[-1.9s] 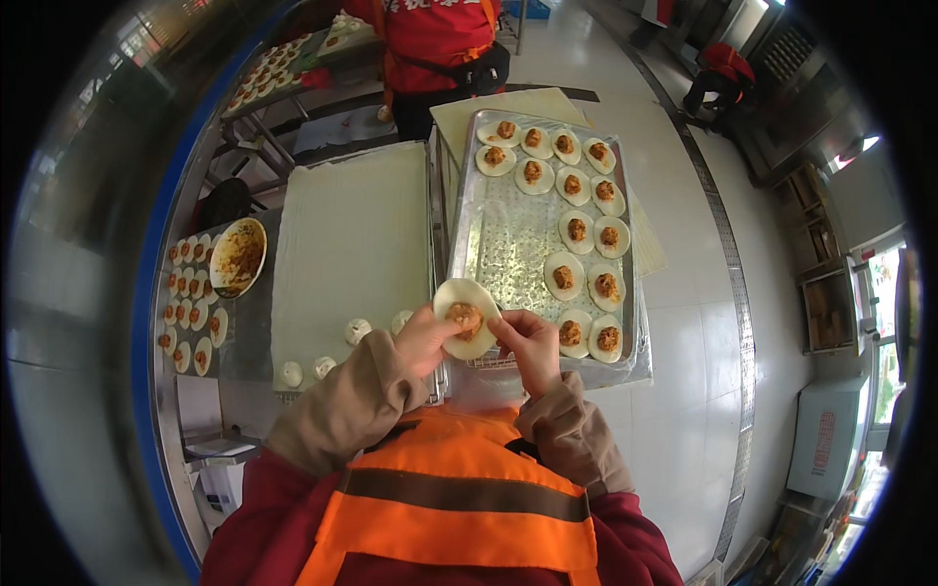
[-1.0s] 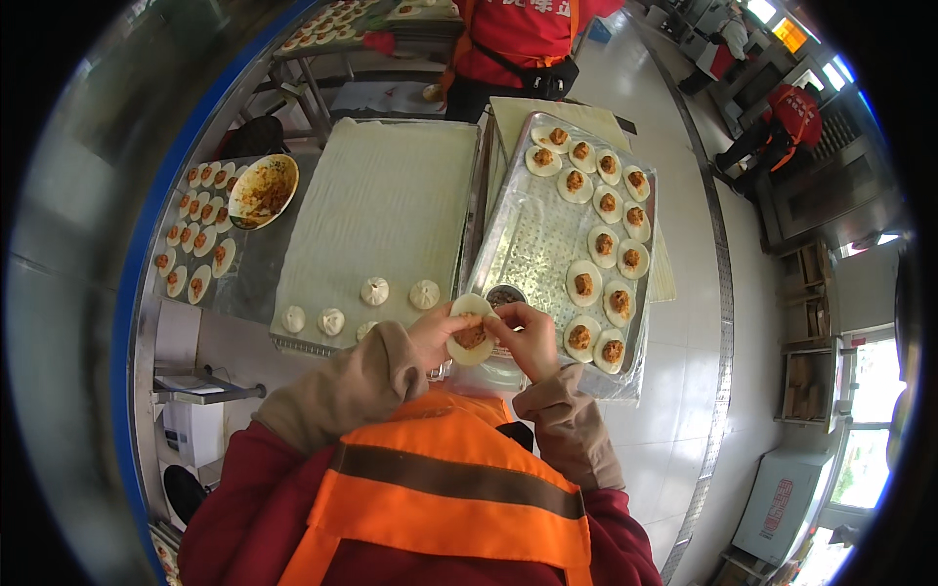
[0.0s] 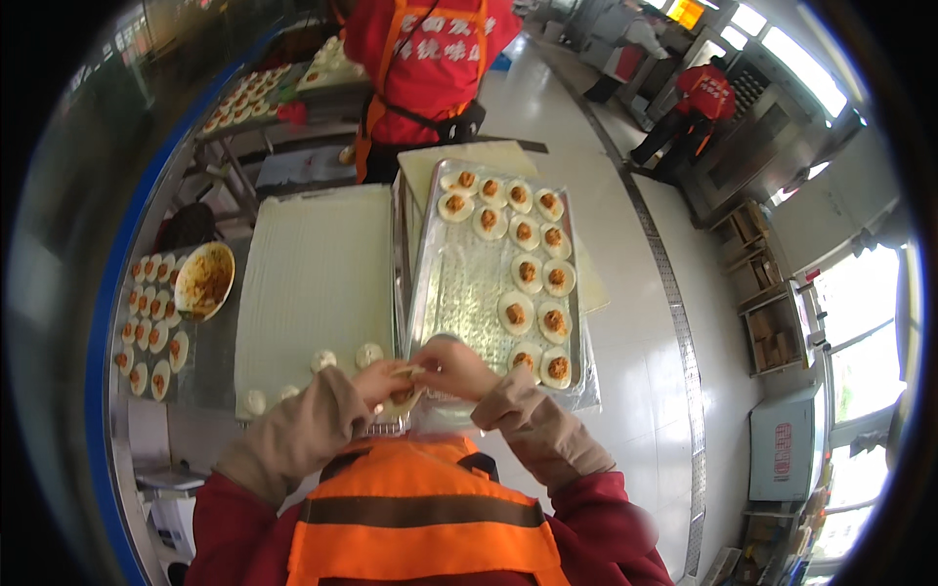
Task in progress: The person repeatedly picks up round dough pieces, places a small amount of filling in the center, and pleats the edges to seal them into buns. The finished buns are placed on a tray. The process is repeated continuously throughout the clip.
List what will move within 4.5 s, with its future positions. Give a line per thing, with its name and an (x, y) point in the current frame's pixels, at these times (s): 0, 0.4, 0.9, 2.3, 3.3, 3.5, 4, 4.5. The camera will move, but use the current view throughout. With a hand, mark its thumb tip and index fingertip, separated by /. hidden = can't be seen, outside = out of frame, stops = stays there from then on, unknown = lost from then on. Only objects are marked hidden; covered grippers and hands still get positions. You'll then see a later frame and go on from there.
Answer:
white dough bun with orange filling: (402, 390) (402, 371) (400, 374) (399, 364) (405, 366) (408, 372) (403, 357) (404, 360)
left hand: (415, 383)/(422, 376) (408, 377)/(417, 354) (415, 380)/(422, 359) (406, 367)/(422, 351) (411, 365)/(428, 353) (409, 375)/(429, 359) (368, 327)/(420, 326) (365, 320)/(415, 338)

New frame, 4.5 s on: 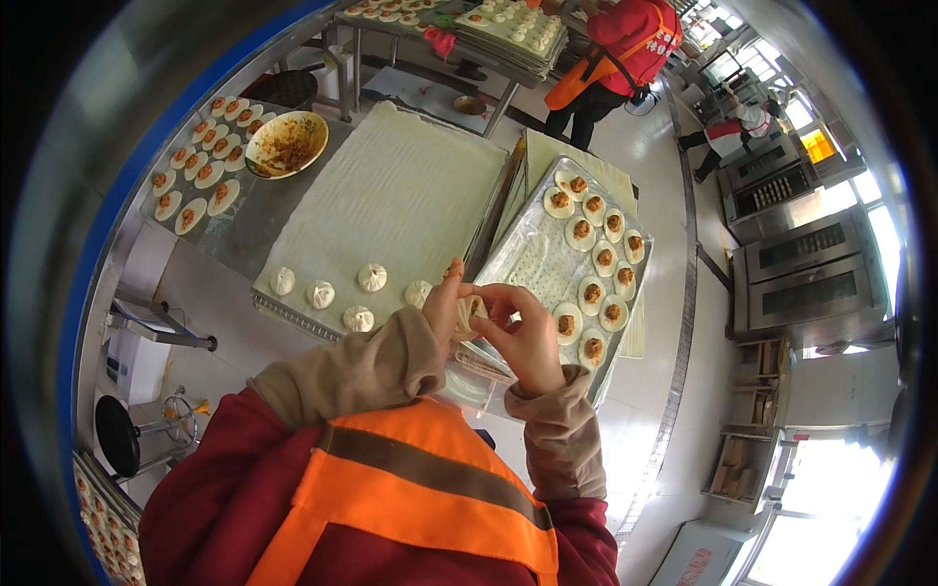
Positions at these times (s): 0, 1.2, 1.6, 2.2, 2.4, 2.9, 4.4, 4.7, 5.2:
white dough bun with orange filling: (469, 315) (457, 346) (465, 348) (473, 370) (477, 364) (485, 361) (470, 370) (460, 371) (440, 366)
left hand: (448, 259)/(485, 299) (461, 281)/(487, 341) (462, 291)/(487, 334) (493, 320)/(497, 363) (492, 314)/(501, 356) (490, 311)/(507, 346) (475, 329)/(488, 366) (459, 330)/(481, 364) (432, 319)/(452, 350)
right hand: (476, 323)/(484, 308) (458, 362)/(468, 343) (464, 363)/(475, 349) (471, 381)/(489, 374) (473, 377)/(491, 372) (484, 376)/(492, 361) (478, 377)/(483, 366) (465, 375)/(471, 367) (487, 342)/(489, 335)

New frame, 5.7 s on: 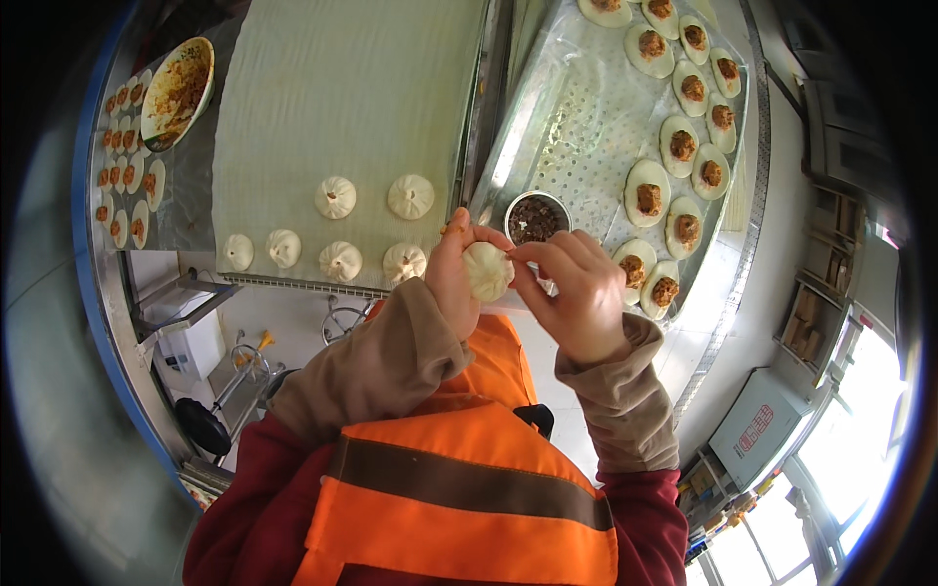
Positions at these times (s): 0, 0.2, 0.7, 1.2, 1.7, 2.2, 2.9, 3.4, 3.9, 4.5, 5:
white dough bun with orange filling: (485, 271) (489, 266) (377, 258) (304, 182) (304, 184) (301, 183) (291, 186) hidden hidden hidden (277, 187)
white dough bun with orange filling: (646, 195) (646, 195) (646, 195) (646, 195) (646, 195) (646, 195) (646, 195) (646, 195) (632, 186) (662, 202) (570, 281)
left hand: (452, 209)/(497, 245) (453, 203)/(501, 235) (325, 198)/(392, 194) (194, 220)/(234, 199) (198, 218)/(233, 201) (194, 236)/(225, 219) (197, 240)/(225, 224) (246, 172)/(279, 162) (606, 198)/(598, 135) (648, 195)/(641, 172) (560, 254)/(564, 227)
right hand: (526, 262)/(529, 260) (513, 280)/(513, 268) (372, 285)/(355, 226) (299, 205)/(290, 164) (354, 205)/(352, 173) (302, 205)/(296, 171) (303, 187)/(307, 187) (503, 228)/(507, 226) (589, 313)/(603, 300) (657, 323)/(668, 318) (585, 258)/(580, 249)

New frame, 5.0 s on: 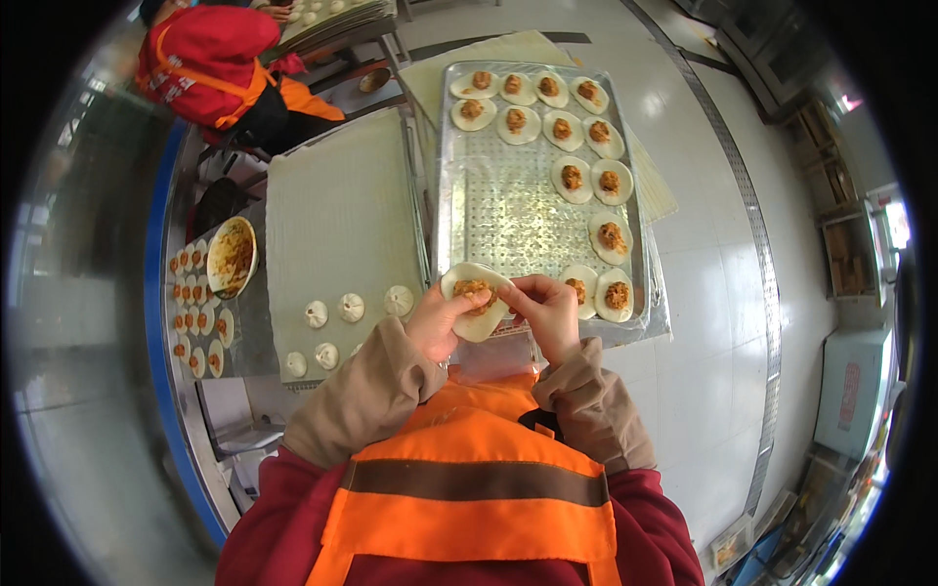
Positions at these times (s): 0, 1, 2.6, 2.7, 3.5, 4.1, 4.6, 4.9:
white dough bun with orange filling: (473, 300) (419, 345) (417, 344) (416, 346) (417, 339) (411, 325) (424, 330) (419, 320)
left hand: (482, 294)/(486, 278) (442, 328)/(453, 311) (443, 344)/(452, 327) (443, 346)/(453, 329) (440, 337)/(449, 323) (435, 317)/(451, 299) (439, 338)/(458, 317) (436, 309)/(457, 296)
right hand: (503, 290)/(503, 287) (448, 331)/(447, 320) (437, 339)/(437, 328) (436, 340)/(436, 329) (440, 340)/(442, 328) (437, 328)/(439, 315) (438, 327)/(439, 309) (441, 322)/(447, 309)

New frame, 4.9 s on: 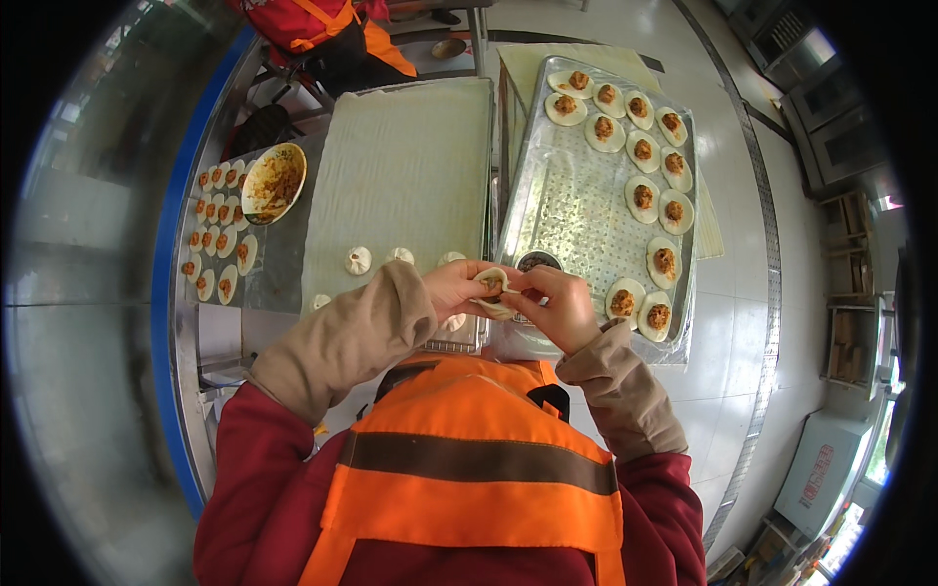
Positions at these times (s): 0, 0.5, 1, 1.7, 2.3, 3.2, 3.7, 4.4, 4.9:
white dough bun with orange filling: (494, 292) (492, 302) (499, 304) (496, 269) (490, 277) (475, 308) (473, 317) (490, 329) (498, 329)
left hand: (501, 285)/(521, 278) (498, 317)/(514, 306) (494, 311)/(518, 293) (461, 230)/(513, 238) (460, 228)/(508, 265) (461, 233)/(514, 288) (461, 244)/(506, 298) (475, 269)/(513, 303) (477, 266)/(522, 299)
right hand: (507, 299)/(515, 287) (502, 306)/(508, 295) (508, 309)/(510, 299) (512, 275)/(515, 268) (498, 287)/(498, 275) (489, 305)/(486, 295) (492, 326)/(478, 311) (492, 344)/(502, 325) (501, 344)/(505, 327)

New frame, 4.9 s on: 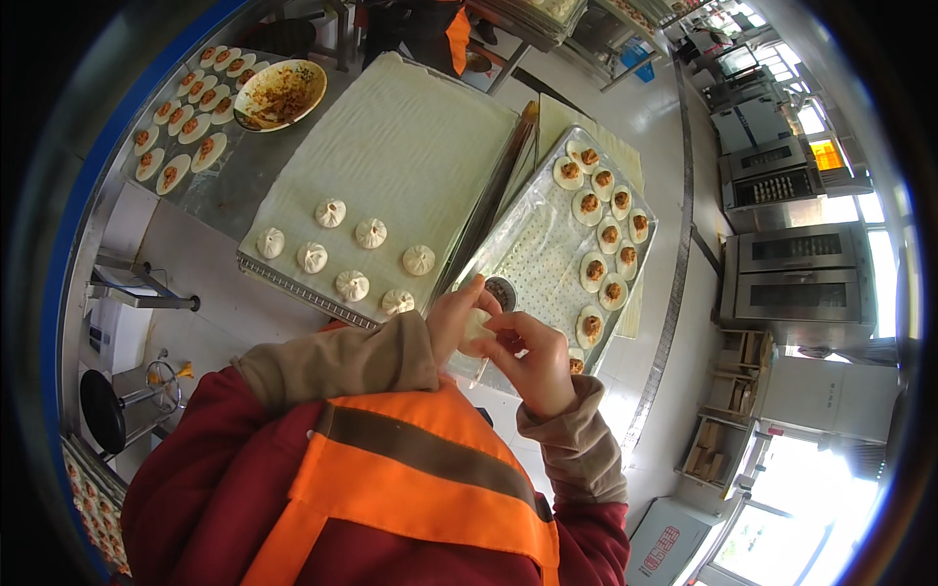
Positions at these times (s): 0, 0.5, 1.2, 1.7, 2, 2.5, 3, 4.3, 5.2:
white dough bun with orange filling: (475, 331) (481, 332) (468, 336) (446, 344) (455, 325) (457, 308) (326, 235) (296, 196) (296, 196)
left hand: (478, 270)/(498, 313) (492, 280)/(502, 321) (466, 298)/(476, 340) (436, 300)/(456, 338) (447, 280)/(468, 319) (443, 260)/(469, 297) (283, 200)/(320, 201) (541, 320)/(538, 314) (545, 330)/(544, 322)
right hand: (478, 345)/(486, 331) (484, 345)/(489, 332) (461, 352)/(469, 343) (490, 311)/(492, 307) (501, 312)/(500, 309) (467, 319)/(472, 305) (320, 251)/(317, 214) (454, 379)/(459, 372) (527, 376)/(538, 369)

